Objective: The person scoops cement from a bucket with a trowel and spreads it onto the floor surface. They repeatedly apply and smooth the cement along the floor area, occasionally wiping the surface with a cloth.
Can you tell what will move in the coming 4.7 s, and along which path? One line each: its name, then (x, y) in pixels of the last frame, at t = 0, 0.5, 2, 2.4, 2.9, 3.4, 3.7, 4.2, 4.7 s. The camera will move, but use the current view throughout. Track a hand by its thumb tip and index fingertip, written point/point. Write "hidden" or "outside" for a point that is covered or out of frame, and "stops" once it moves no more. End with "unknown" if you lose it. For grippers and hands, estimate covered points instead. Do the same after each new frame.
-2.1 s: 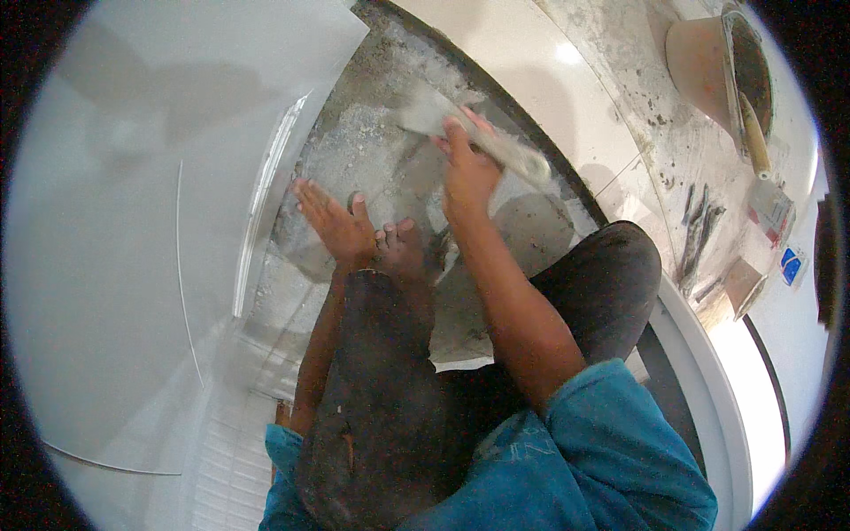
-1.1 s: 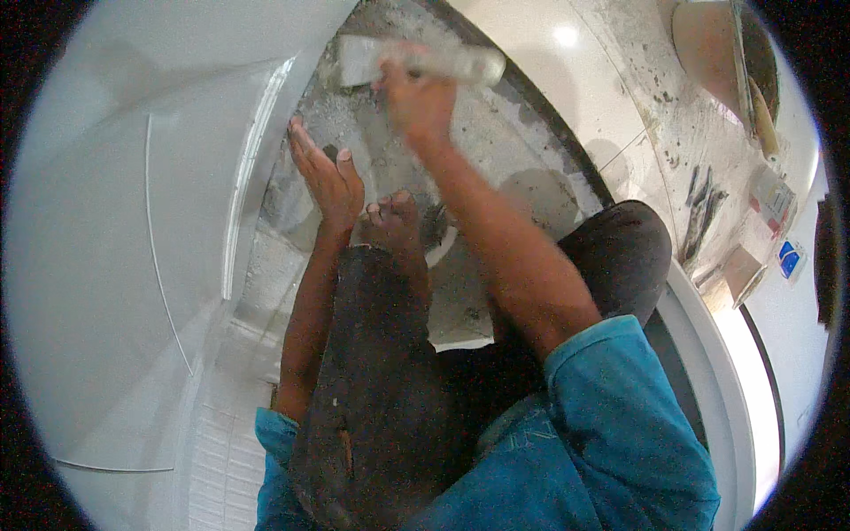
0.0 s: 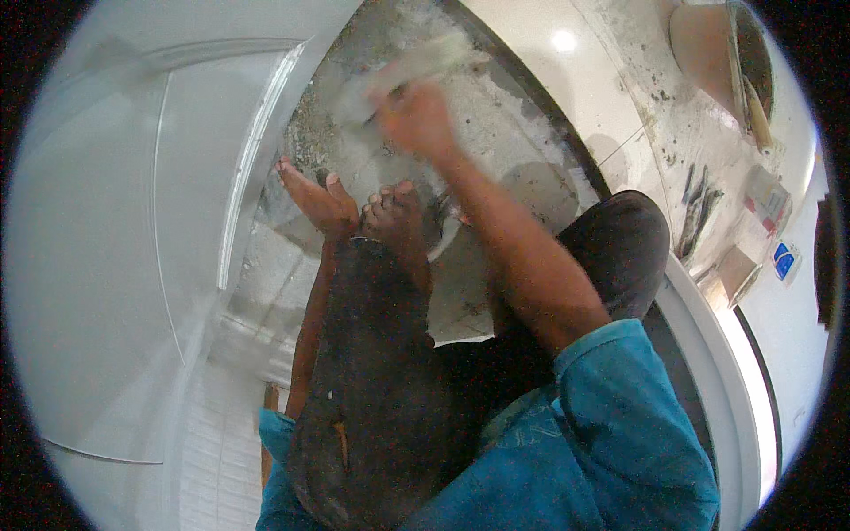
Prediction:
putty knife with pale handle: (405, 73) (421, 125) (418, 97) (383, 71) (400, 65) (388, 110) (391, 134) (456, 97) (444, 148)
left hand: (329, 168)/(281, 165) (332, 161)/(287, 151) (273, 233)/(260, 227) (244, 298)/(237, 292) (258, 285)/(250, 276) (267, 260)/(263, 249) (274, 232)/(271, 219) (334, 186)/(330, 173) (412, 142)/(415, 103)
right hand: (402, 82)/(411, 80) (409, 125)/(414, 120) (374, 95)/(383, 87) (392, 88)/(382, 63) (409, 92)/(407, 62) (436, 109)/(434, 84) (446, 118)/(443, 101) (468, 138)/(467, 106) (460, 157)/(467, 115)

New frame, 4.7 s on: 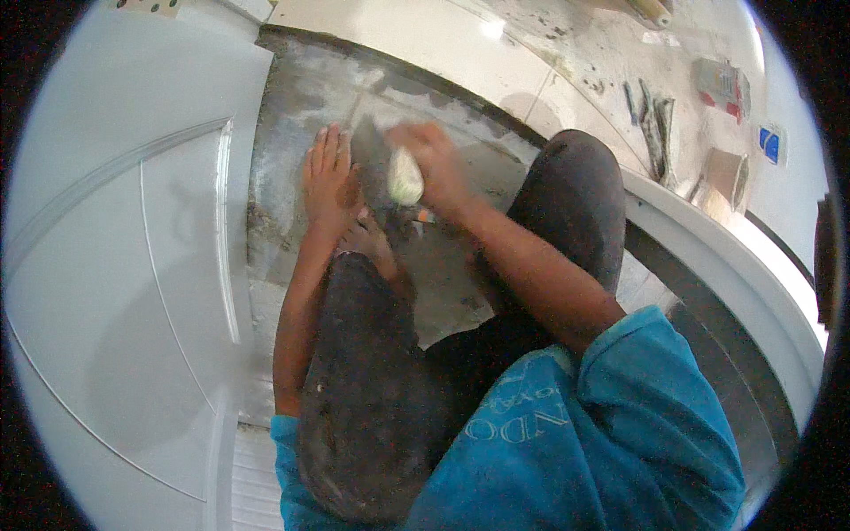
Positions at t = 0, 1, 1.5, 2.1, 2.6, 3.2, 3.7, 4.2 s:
putty knife with pale handle: (390, 165) (382, 154) (452, 132) (660, 106) (577, 64) (619, 51) stops
left hand: (354, 167)/(344, 134) (338, 182)/(321, 157) (360, 138)/(352, 105) (428, 192)/(434, 166) (244, 299)/(239, 290) (667, 207)/(672, 155) (511, 139)/(441, 94) unknown
right hand: (394, 164)/(384, 126) (367, 145)/(368, 128) (414, 142)/(417, 126) (620, 75)/(626, 61) (582, 65)/(587, 54) (589, 75)/(601, 68) (665, 209)/(669, 196) (739, 180)/(729, 179)

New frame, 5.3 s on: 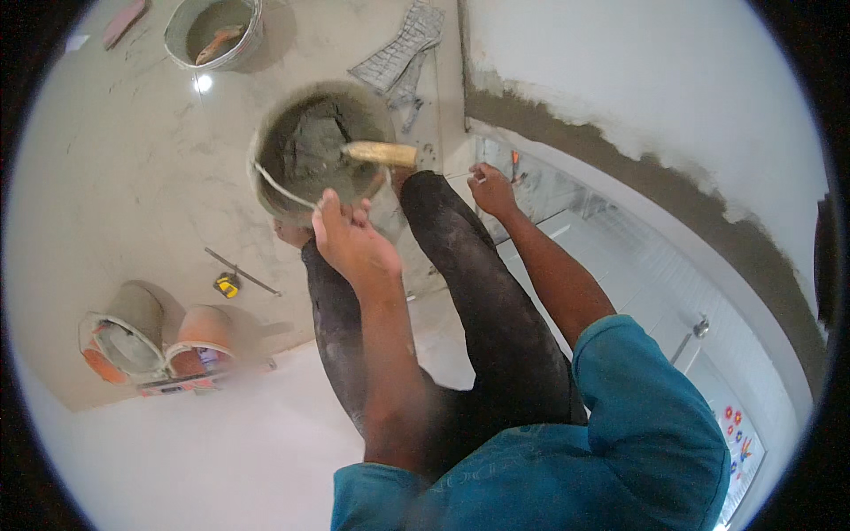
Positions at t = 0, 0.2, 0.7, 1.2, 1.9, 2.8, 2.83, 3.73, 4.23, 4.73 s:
cement bucket with wire handle: (323, 150) (303, 102) (282, 96) stops
grey checkered cloth: (401, 56) (401, 56) (394, 56) (439, 112) (444, 48) (407, 31) (411, 40) (393, 53) (423, 105) (435, 150)
left hand: (325, 194)/(332, 193) (295, 131)/(302, 132) (199, 154)/(206, 156) (150, 172)/(149, 171) (146, 158)/(144, 167) (149, 157)/(146, 161) (150, 158)/(146, 162) (169, 134)/(170, 131) (163, 122)/(164, 117) (159, 121)/(159, 110)
right hand: (467, 179)/(472, 170) (423, 154)/(437, 140) (382, 50)/(422, 35) (434, 123)/(443, 110) (446, 55)/(451, 38) outside (443, 9)/(451, 1) (420, 22)/(426, 7) (437, 123)/(437, 101) (439, 173)/(444, 152)

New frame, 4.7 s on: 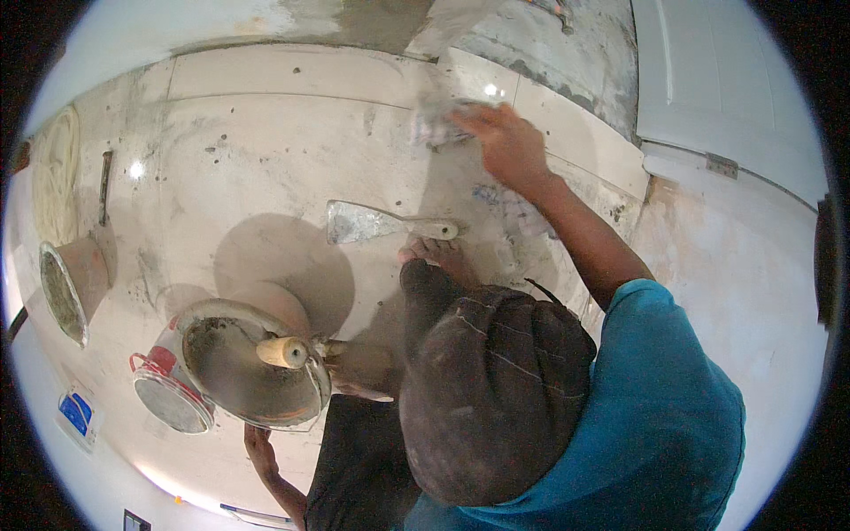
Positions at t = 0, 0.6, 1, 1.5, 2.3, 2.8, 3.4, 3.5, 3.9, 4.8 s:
grey checkered cloth: (445, 130) (398, 111) (460, 78) (462, 47) outside (467, 17) (473, 8) outside (483, 7) outside
left hand: (257, 424)/(250, 409) (250, 420)/(246, 406) (249, 421)/(248, 410) (248, 425)/(250, 415) (248, 417)/(251, 412) (240, 413)/(240, 402) (240, 415)/(237, 402) (240, 414)/(237, 402) (242, 413)/(237, 399) (234, 403)/(234, 390)
right hand: (488, 140)/(455, 116) (429, 111)/(420, 75) (480, 101)/(456, 57) (489, 63)/(460, 33) (539, 31)/outside (524, 41)/outside (521, 28)/outside (537, 25)/outside (523, 33)/outside (607, 6)/outside

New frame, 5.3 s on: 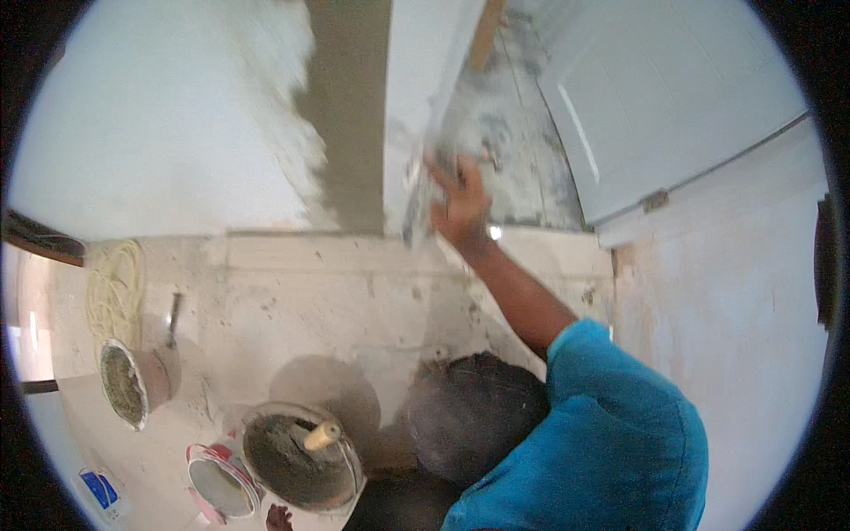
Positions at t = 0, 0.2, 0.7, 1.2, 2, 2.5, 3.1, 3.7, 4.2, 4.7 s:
cement bucket with wire handle: (300, 455) (300, 455) (300, 455) (300, 455) (300, 455) (300, 455) (300, 455) (287, 477) (283, 473) (288, 460)
trowel with wooden handle: (311, 441) (311, 441) (311, 441) (311, 441) (311, 441) (311, 441) (311, 441) (305, 440) (292, 392) (341, 355)
grey checkered cloth: (428, 186) (445, 140) (457, 88) hidden hidden hidden hidden hidden hidden hidden
left hand: (275, 510)/(281, 505) (271, 502)/(277, 498) (284, 490)/(289, 492) (269, 455)/(272, 454) (249, 455)/(250, 442) (319, 522)/(311, 498) outside (297, 491)/(296, 479) (276, 483)/(268, 467) (275, 476)/(266, 460)
right hand: (444, 183)/(430, 150) (449, 117)/(438, 70) (434, 109)/(421, 70) unknown

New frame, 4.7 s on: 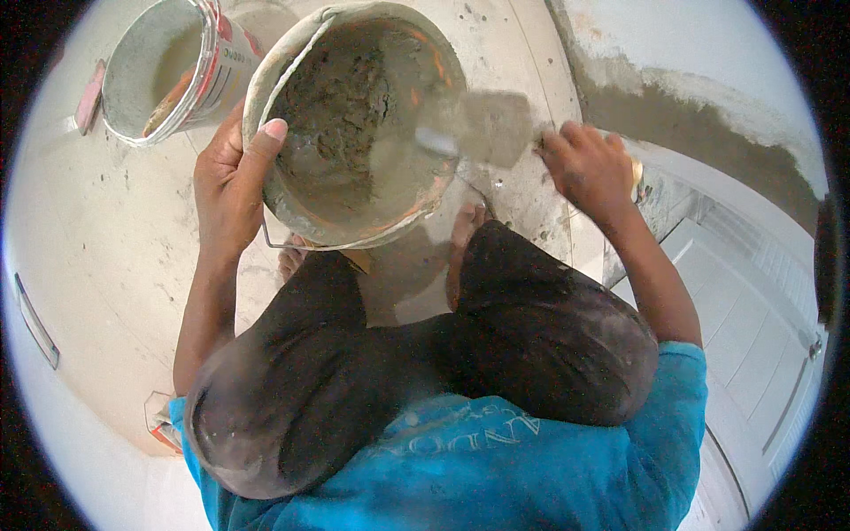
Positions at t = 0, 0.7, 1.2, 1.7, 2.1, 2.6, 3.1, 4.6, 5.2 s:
cement bucket with wire handle: (356, 126) (272, 147) (382, 122) (382, 122) (382, 122) (382, 122) (382, 122) (329, 133) (365, 131)
trowel with wooden handle: (502, 130) (556, 140) (565, 183) (571, 222) (583, 234) (583, 219) (577, 138) (526, 148) (408, 92)
left hand: (273, 120)/(276, 90) (177, 186)/(199, 183) (492, 63)/(508, 32) (557, 116)/(561, 81) (557, 172)/(569, 150) (554, 207)/(562, 187) (520, 238)/(523, 227) (211, 166)/(229, 147) (269, 114)/(295, 97)
right hand: (544, 156)/(545, 141) (556, 182)/(566, 181) (563, 216)/(577, 210) (569, 253)/(581, 245) (577, 257)/(588, 250) (579, 244)/(588, 238) (569, 170)/(574, 173) (578, 184)/(582, 166) (465, 118)/(457, 102)

